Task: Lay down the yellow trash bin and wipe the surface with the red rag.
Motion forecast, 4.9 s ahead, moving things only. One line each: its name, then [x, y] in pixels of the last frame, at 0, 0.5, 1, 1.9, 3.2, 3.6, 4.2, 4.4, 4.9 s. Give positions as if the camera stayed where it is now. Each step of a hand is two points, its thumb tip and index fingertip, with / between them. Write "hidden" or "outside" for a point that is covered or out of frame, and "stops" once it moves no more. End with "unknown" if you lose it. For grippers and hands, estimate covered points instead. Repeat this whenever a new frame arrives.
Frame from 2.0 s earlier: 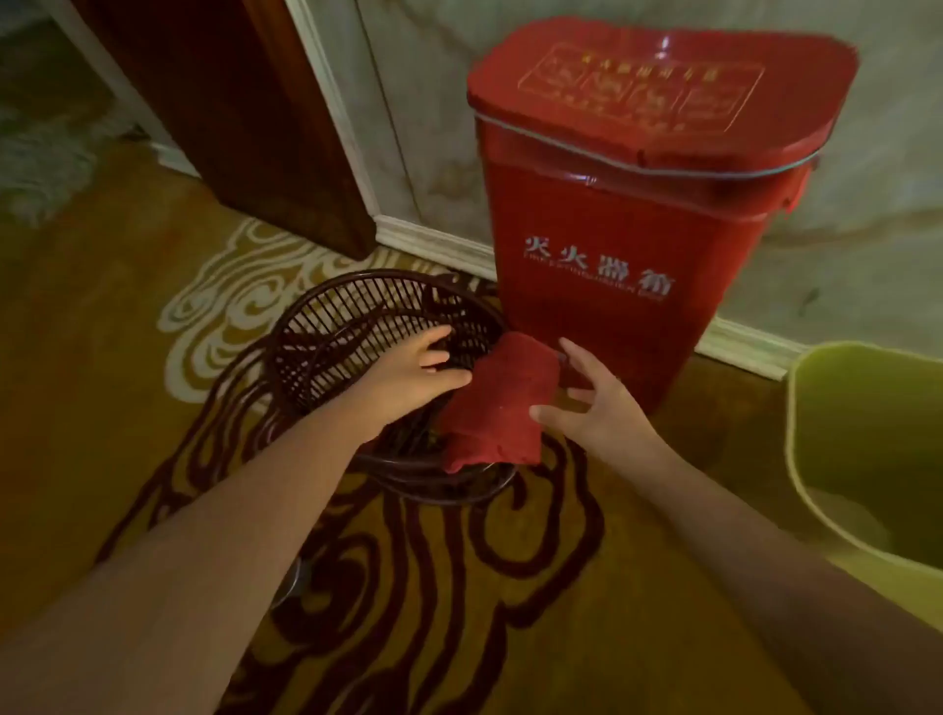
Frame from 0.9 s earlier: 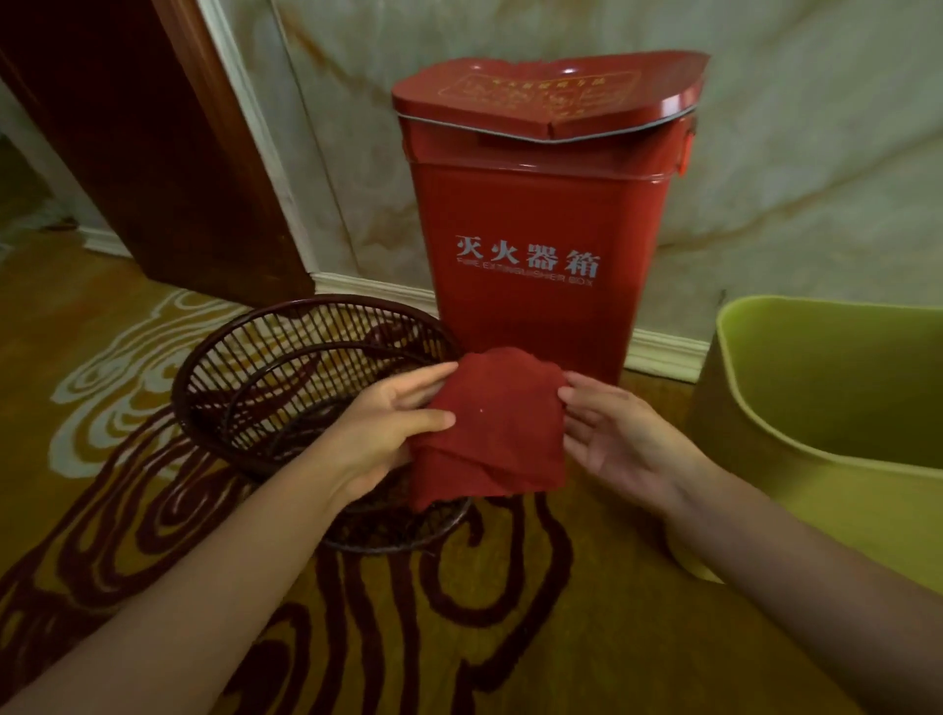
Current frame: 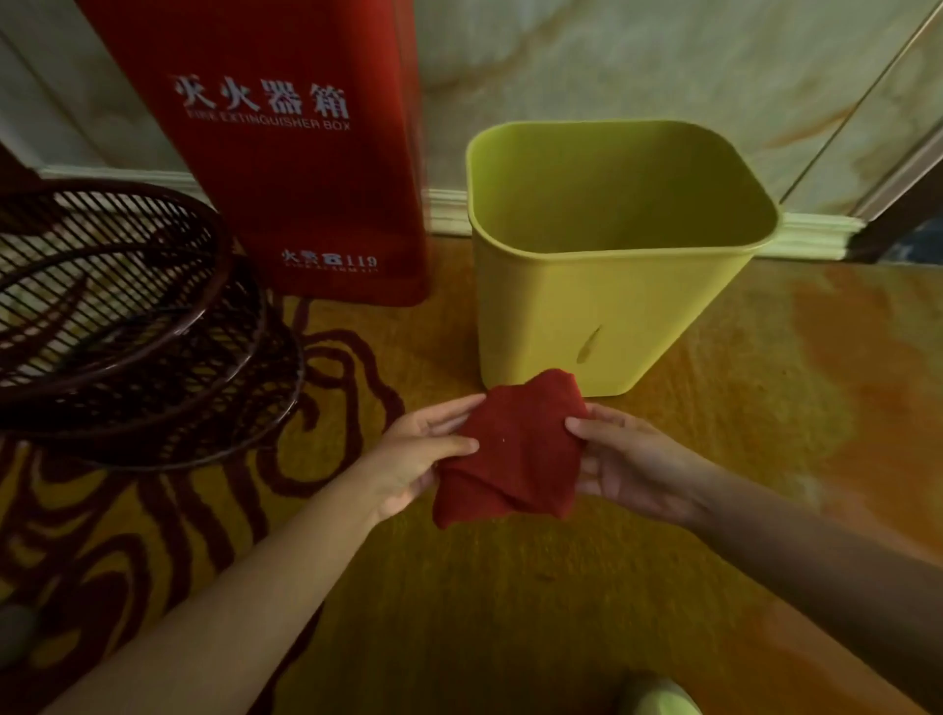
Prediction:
red rag: [514, 450] [595, 412] [620, 413] [732, 239] [602, 328] [648, 336] [647, 331] [666, 289] [726, 267]
yellow trash bin: [604, 258] [604, 258] [583, 264] [556, 386] [571, 394] [570, 411] [587, 389] [585, 361] [601, 327]
left hand: [482, 451]/[492, 398] [574, 249]/[593, 181] [592, 236]/[625, 234] [472, 299]/[490, 280] [484, 283]/[497, 268] [446, 389]/[453, 347] [484, 309]/[499, 286] [494, 283]/[512, 253] [512, 259]/[513, 245]
right hand: [562, 429]/[539, 415] [616, 406]/[605, 373] [644, 399]/[638, 367] [720, 237]/[739, 170] [509, 325]/[513, 263] [572, 310]/[572, 276] [585, 389]/[573, 306] [616, 303]/[614, 234] [688, 200]/[680, 226]

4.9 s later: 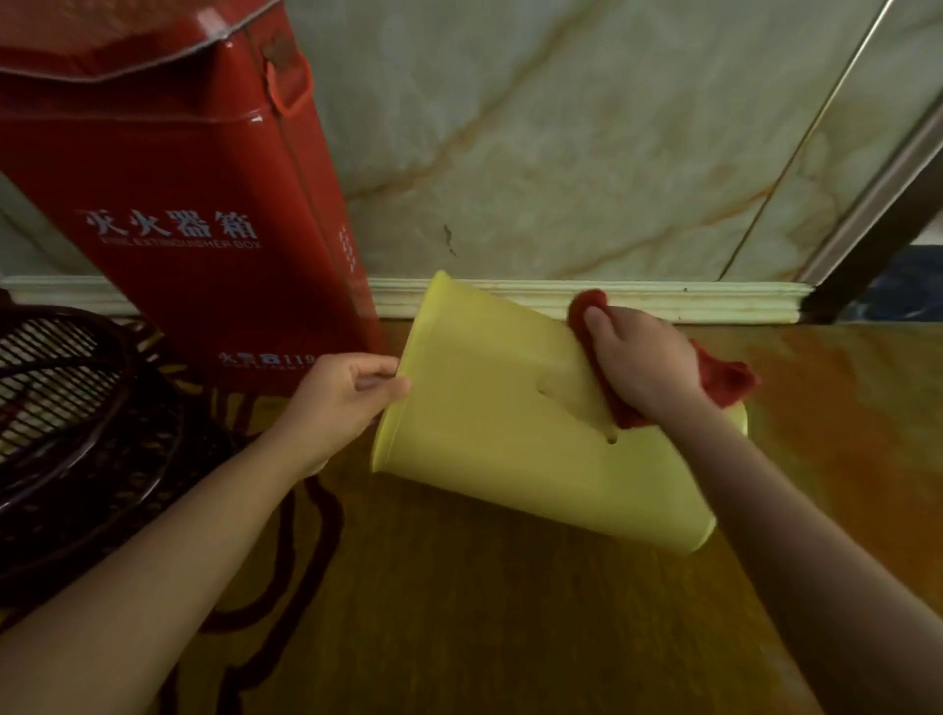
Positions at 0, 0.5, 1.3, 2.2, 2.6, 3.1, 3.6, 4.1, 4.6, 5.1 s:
red rag: [641, 369] [526, 348] [503, 321] [540, 331] [550, 347] [557, 343] [575, 353] [566, 352] [542, 329] [544, 279]
yellow trash bin: [545, 416] [558, 390] [559, 369] [489, 385] [479, 388] [495, 369] [491, 377] [491, 380] [490, 344] [488, 326]
left hand: [411, 377]/[417, 358] [418, 345]/[433, 334] [447, 349]/[467, 311] [405, 368]/[401, 309] [387, 373]/[381, 322] [415, 333]/[415, 283] [444, 429]/[408, 340] [459, 293]/[484, 275] [480, 233]/[494, 239] [407, 262]/[429, 252]
right hand: [592, 304]/[595, 324] [442, 349]/[454, 269] [449, 282]/[464, 260] [499, 334]/[513, 285] [517, 337]/[544, 289] [518, 327]/[524, 286] [532, 322]/[548, 296] [541, 323]/[542, 288] [495, 316]/[542, 255] [511, 242]/[575, 164]

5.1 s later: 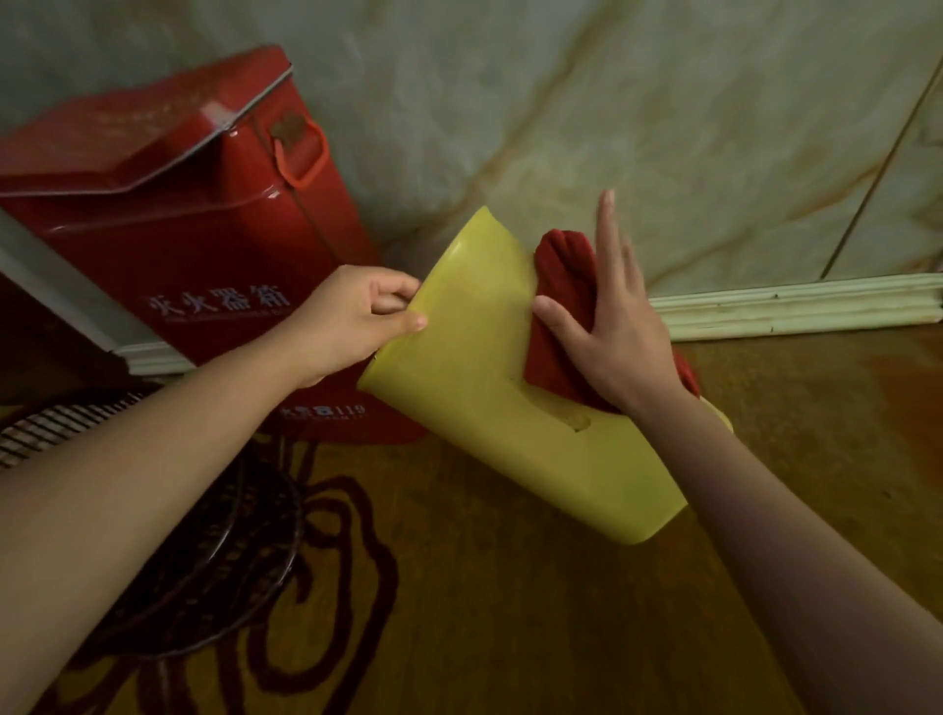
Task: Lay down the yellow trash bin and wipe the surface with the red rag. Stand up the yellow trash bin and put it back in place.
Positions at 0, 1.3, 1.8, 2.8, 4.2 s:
red rag: [578, 327] [689, 372] [620, 313] [679, 429] [444, 547]
yellow trash bin: [519, 383] [541, 334] [509, 409] [532, 330] [571, 320]
left hand: [425, 322]/[445, 310] [528, 276]/[527, 269] [579, 292]/[593, 284] [493, 364]/[489, 353] [392, 564]/[390, 514]
right hand: [534, 290]/[602, 192] [694, 333]/[708, 297] [624, 290]/[636, 226] [659, 420]/[705, 350] [476, 532]/[456, 460]

